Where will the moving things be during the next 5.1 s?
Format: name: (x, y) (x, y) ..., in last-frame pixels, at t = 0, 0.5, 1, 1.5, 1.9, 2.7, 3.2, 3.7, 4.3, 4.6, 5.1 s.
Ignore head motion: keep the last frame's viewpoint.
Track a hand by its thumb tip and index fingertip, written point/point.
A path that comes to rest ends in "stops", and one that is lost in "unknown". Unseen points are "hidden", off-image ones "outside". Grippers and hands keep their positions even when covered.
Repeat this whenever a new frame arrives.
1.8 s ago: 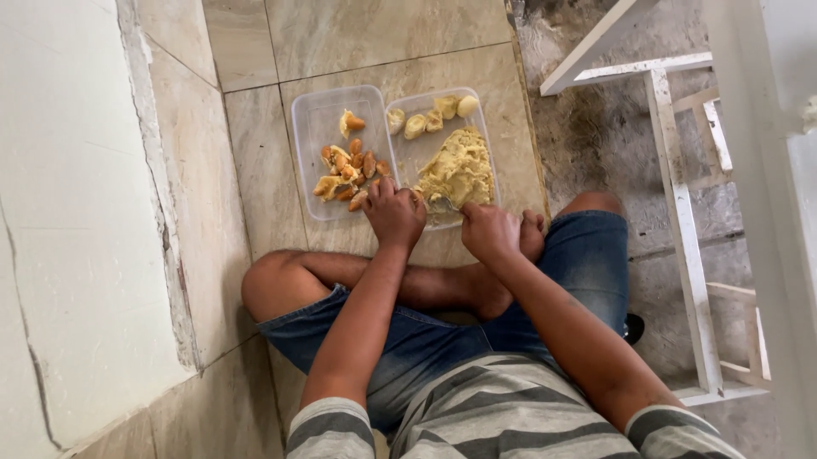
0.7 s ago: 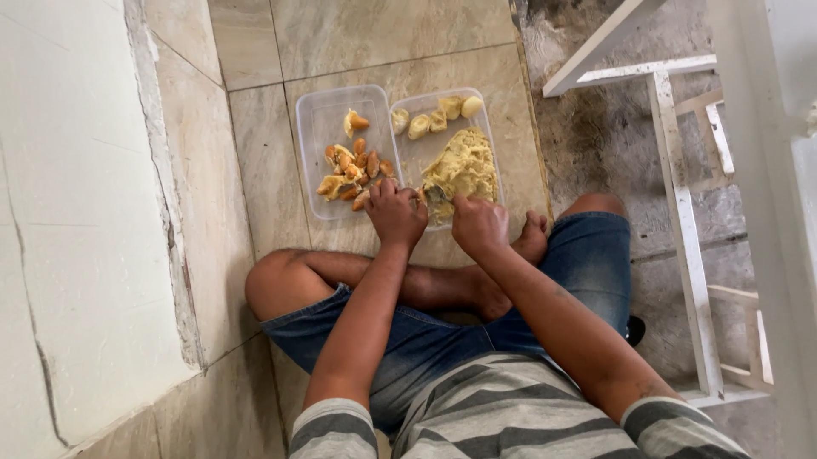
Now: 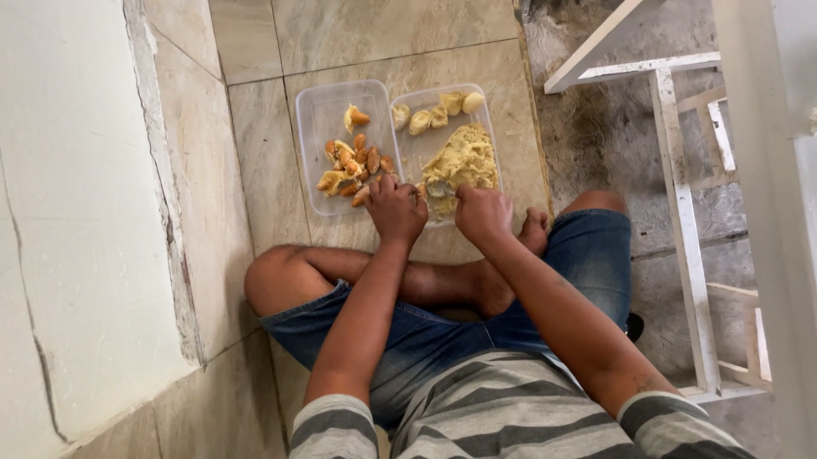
metal spoon: (443, 190) (447, 199) (444, 201) (446, 192) (441, 191) (441, 192) (436, 193) (438, 188) (450, 197) (451, 202) (451, 205)
right hand: (462, 198)/(459, 197) (466, 206)/(463, 202) (464, 207)/(461, 202) (464, 201)/(461, 200) (464, 203)/(462, 200) (461, 200)/(462, 199) (457, 200)/(458, 203) (458, 200)/(460, 199) (470, 209)/(471, 206) (469, 211)/(470, 210) (468, 215)/(469, 213)

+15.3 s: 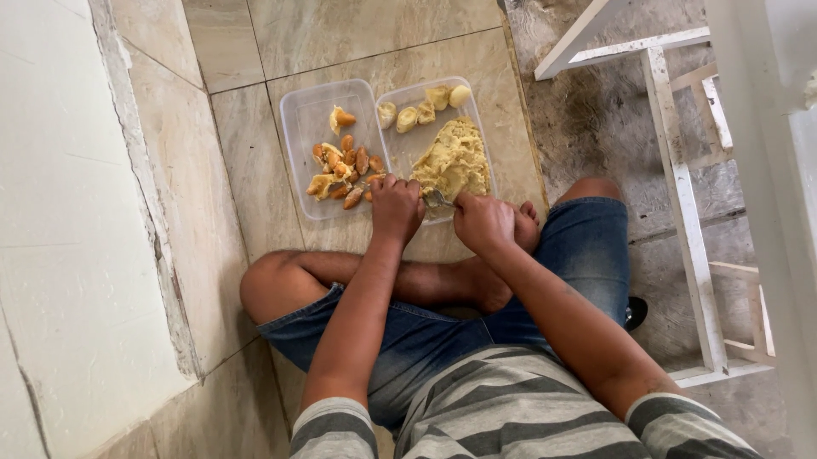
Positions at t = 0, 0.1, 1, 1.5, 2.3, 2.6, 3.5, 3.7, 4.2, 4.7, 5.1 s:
metal spoon: (439, 200) (444, 197) (436, 182) (435, 185) (440, 197) (440, 197) (439, 195) (441, 196) (441, 193) stops

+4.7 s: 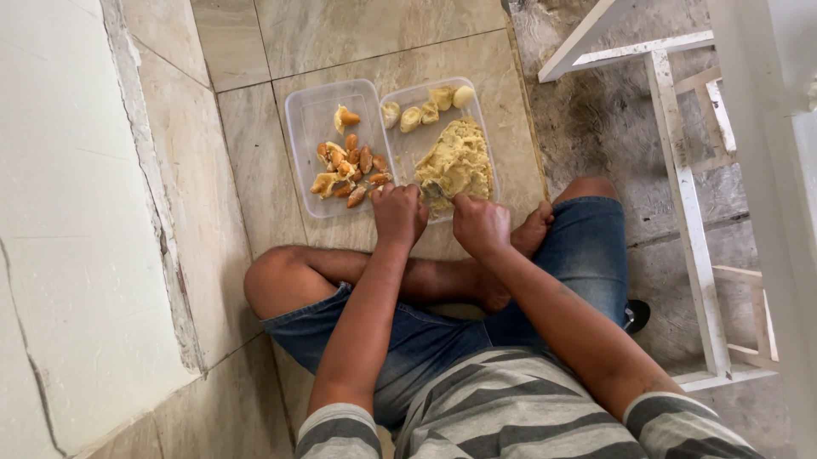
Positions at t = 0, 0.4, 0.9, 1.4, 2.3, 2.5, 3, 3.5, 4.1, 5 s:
metal spoon: (439, 193) (441, 190) (444, 198) (442, 195) (441, 195) (442, 196) (449, 200) (447, 198) (454, 206) (467, 188)
left hand: (420, 205)/(416, 199) (419, 211)/(416, 201) (415, 206)/(419, 196) (415, 209)/(422, 200) (419, 210)/(424, 198) (421, 209)/(423, 200) (417, 207)/(417, 199) (420, 207)/(417, 201) (414, 188)/(410, 186) (421, 193)/(415, 192)
right hand: (458, 205)/(457, 207) (460, 201)/(459, 203) (461, 208)/(463, 210) (464, 207)/(466, 212) (458, 207)/(461, 208) (459, 209)/(460, 210) (466, 213)/(468, 212) (464, 209)/(465, 209) (472, 218)/(474, 212) (484, 206)/(486, 197)

